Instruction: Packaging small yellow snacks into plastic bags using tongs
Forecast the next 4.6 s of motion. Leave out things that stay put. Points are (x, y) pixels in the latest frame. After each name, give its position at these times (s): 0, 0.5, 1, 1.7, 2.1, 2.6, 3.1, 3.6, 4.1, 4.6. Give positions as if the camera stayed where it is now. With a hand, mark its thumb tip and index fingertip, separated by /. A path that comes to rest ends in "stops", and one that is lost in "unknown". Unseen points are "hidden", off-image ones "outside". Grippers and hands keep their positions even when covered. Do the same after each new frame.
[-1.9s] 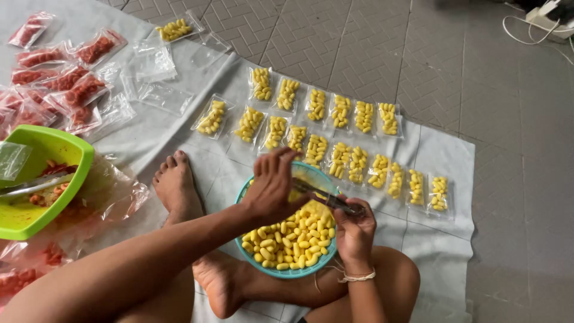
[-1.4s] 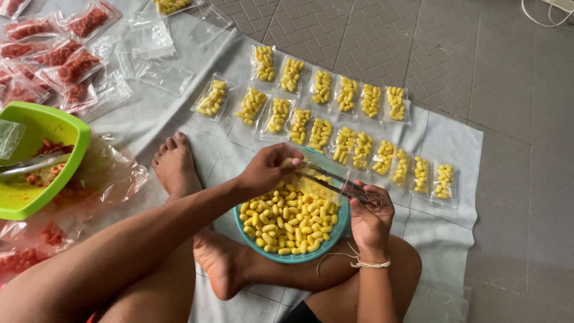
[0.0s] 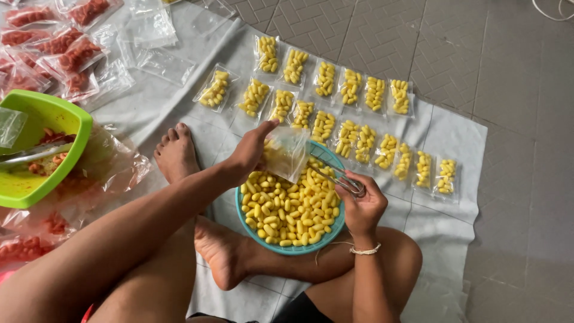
metal tongs: (339, 178) (354, 174) (349, 181) (343, 184) (361, 179) (336, 184) (340, 183) (316, 185) (347, 177) (342, 183)
clear plastic bag partly filled with yellow snacks: (285, 153) (289, 154) (289, 161) (299, 166) (300, 158) (293, 150) (287, 150) (288, 151) (286, 150) (294, 166)
left hand: (287, 120)/(281, 140) (270, 120)/(257, 138) (281, 127)/(262, 138) (288, 141)/(282, 143) (283, 135)/(280, 137) (267, 116)/(266, 129) (260, 119)/(260, 133) (260, 118)/(259, 132) (257, 118)/(257, 132) (276, 140)/(272, 145)
right hand: (335, 184)/(349, 176) (366, 188)/(379, 183) (360, 195)/(374, 186) (357, 198)/(371, 187) (375, 195)/(385, 184) (331, 193)/(345, 181) (338, 191)/(351, 182) (313, 195)/(326, 184) (356, 188)/(371, 182) (352, 196)/(367, 189)

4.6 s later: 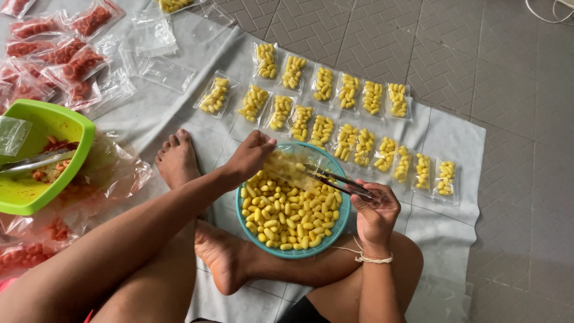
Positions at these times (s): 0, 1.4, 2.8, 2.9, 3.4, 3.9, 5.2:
metal tongs: (341, 183) (340, 190) (330, 196) (332, 195) (347, 182) (323, 183) (329, 179)
clear plastic bag partly filled with yellow snacks: (292, 167) (298, 176) (301, 181) (302, 181) (283, 156) (278, 152) (298, 170)
left hand: (274, 142)/(271, 147) (284, 149)/(283, 153) (291, 192)/(294, 176) (292, 191)/(294, 174) (280, 161)/(278, 146) (276, 155)/(273, 142) (293, 177)/(291, 163)
right hand: (351, 197)/(366, 189) (352, 201)/(365, 190) (344, 205)/(357, 193) (347, 204)/(359, 191) (353, 191)/(367, 183) (321, 191)/(335, 181) (340, 193)/(354, 184)

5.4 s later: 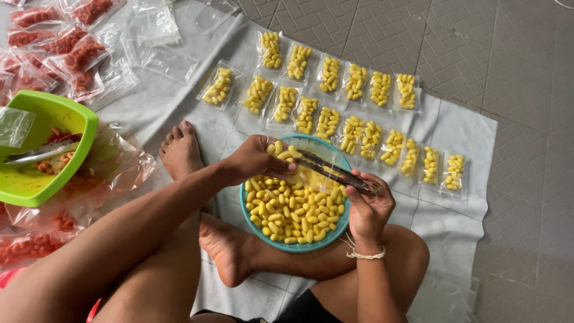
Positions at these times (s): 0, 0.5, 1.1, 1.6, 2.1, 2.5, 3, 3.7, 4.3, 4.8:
metal tongs: (336, 172) (338, 174) (338, 174) (338, 180) (329, 179) (368, 173) (373, 175) (352, 181) (348, 180) (345, 186)
clear plastic bag partly filled with yellow snacks: (304, 163) (301, 162) (299, 159) (288, 138) (285, 138) (285, 143) (286, 145) (296, 162) (296, 164) (300, 166)
left hand: (299, 169)/(298, 156) (299, 167)/(297, 156) (298, 163)/(294, 153) (285, 143)/(282, 132) (282, 144)/(279, 131) (283, 149)/(279, 136) (283, 149)/(279, 139) (294, 172)/(292, 157) (295, 171)/(294, 155) (296, 173)/(296, 157)
right hand: (348, 188)/(365, 177) (348, 190)/(366, 183) (348, 190)/(367, 181) (339, 188)/(355, 180) (329, 186)/(343, 177) (385, 185)/(394, 180) (393, 188)/(398, 181) (370, 191)/(379, 179) (363, 191)/(375, 181) (361, 194)/(373, 185)

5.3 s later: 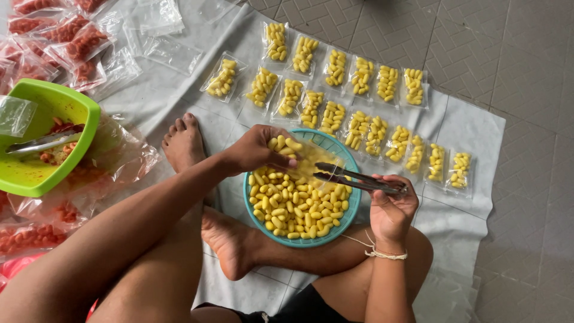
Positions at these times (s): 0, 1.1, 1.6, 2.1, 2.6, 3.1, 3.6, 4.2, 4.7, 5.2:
metal tongs: (359, 179) (340, 182) (338, 181) (357, 175) (374, 172) (358, 176) (361, 175) (365, 177) (350, 177) (366, 181)
clear plastic bag partly filled with yellow snacks: (304, 161) (297, 145) (297, 145) (291, 139) (292, 144) (298, 155) (303, 155) (301, 156) stops
left hand: (300, 165)/(302, 149) (293, 150)/(292, 132) (294, 152)/(293, 134) (291, 146)/(287, 130) (292, 150)/(287, 135) (295, 162)/(294, 146) (298, 160)/(298, 145) (298, 161)/(296, 146) (297, 169)/(299, 153) (295, 164)/(294, 149)
right hand: (377, 190)/(387, 179) (343, 188)/(356, 178) (336, 186)/(348, 175) (363, 183)/(376, 174) (390, 183)/(401, 178) (372, 187)/(386, 178) (374, 187)/(389, 178) (379, 190)/(392, 180) (361, 189)/(376, 179) (383, 193)/(397, 182)

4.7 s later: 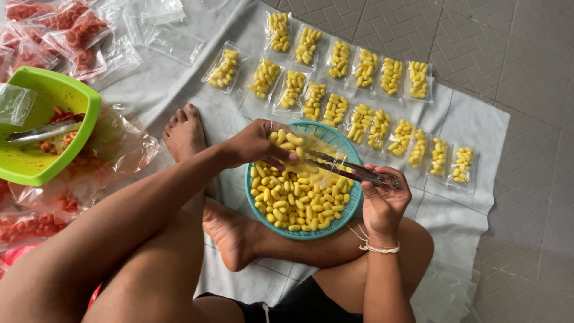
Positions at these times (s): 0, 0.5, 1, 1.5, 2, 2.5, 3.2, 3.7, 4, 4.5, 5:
metal tongs: (352, 170) (368, 174) (360, 175) (382, 167) (323, 177) (383, 163) (377, 168) (354, 166) (367, 168) (363, 170) (358, 169)
clear plastic bag partly filled with yellow snacks: (304, 152) (301, 149) (304, 153) (301, 138) (301, 140) (296, 134) (298, 136) (304, 149) stops
left hand: (299, 161)/(300, 145) (297, 156)/(296, 141) (300, 161)/(302, 143) (296, 144)/(297, 125) (297, 147)/(296, 128) (293, 138)/(290, 121) (296, 141)/(292, 126) (302, 154)/(300, 142) (303, 153)/(301, 140) stops
right hand: (363, 182)/(378, 172) (385, 186)/(399, 175) (376, 188)/(391, 176) (396, 178)/(406, 172) (321, 186)/(332, 173) (397, 176)/(409, 170) (394, 182)/(405, 174) (367, 181)/(382, 172) (379, 184)/(397, 173) (376, 186)/(392, 175) (367, 187)/(386, 177)

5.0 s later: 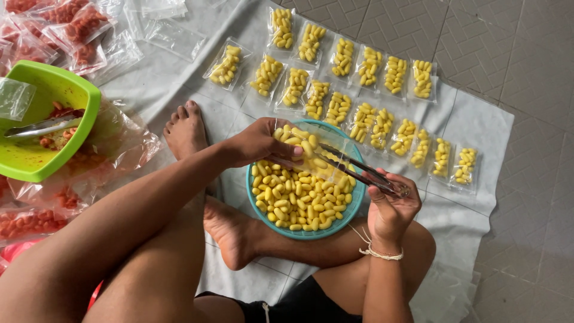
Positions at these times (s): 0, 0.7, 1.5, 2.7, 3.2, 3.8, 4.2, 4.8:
metal tongs: (361, 170) (370, 173) (391, 162) (376, 167) (373, 165) (363, 167) (374, 171) (399, 169)
clear plastic bag partly filled with yellow snacks: (309, 149) (305, 138) (300, 137) (304, 142) stops
left hand: (308, 154)/(308, 139) (301, 143)/(301, 122) (299, 140)/(297, 124) (302, 146)/(302, 126) (300, 145)/(302, 125) (302, 147)/(304, 128) (300, 145)/(301, 123) (295, 145)/(300, 124)
right hand: (370, 187)/(389, 177) (368, 181)/(388, 173) (405, 179)/(408, 173) (391, 183)/(398, 173) (388, 182)/(387, 172) (376, 184)/(394, 170) (390, 185)/(405, 177) (416, 186)/(422, 176)

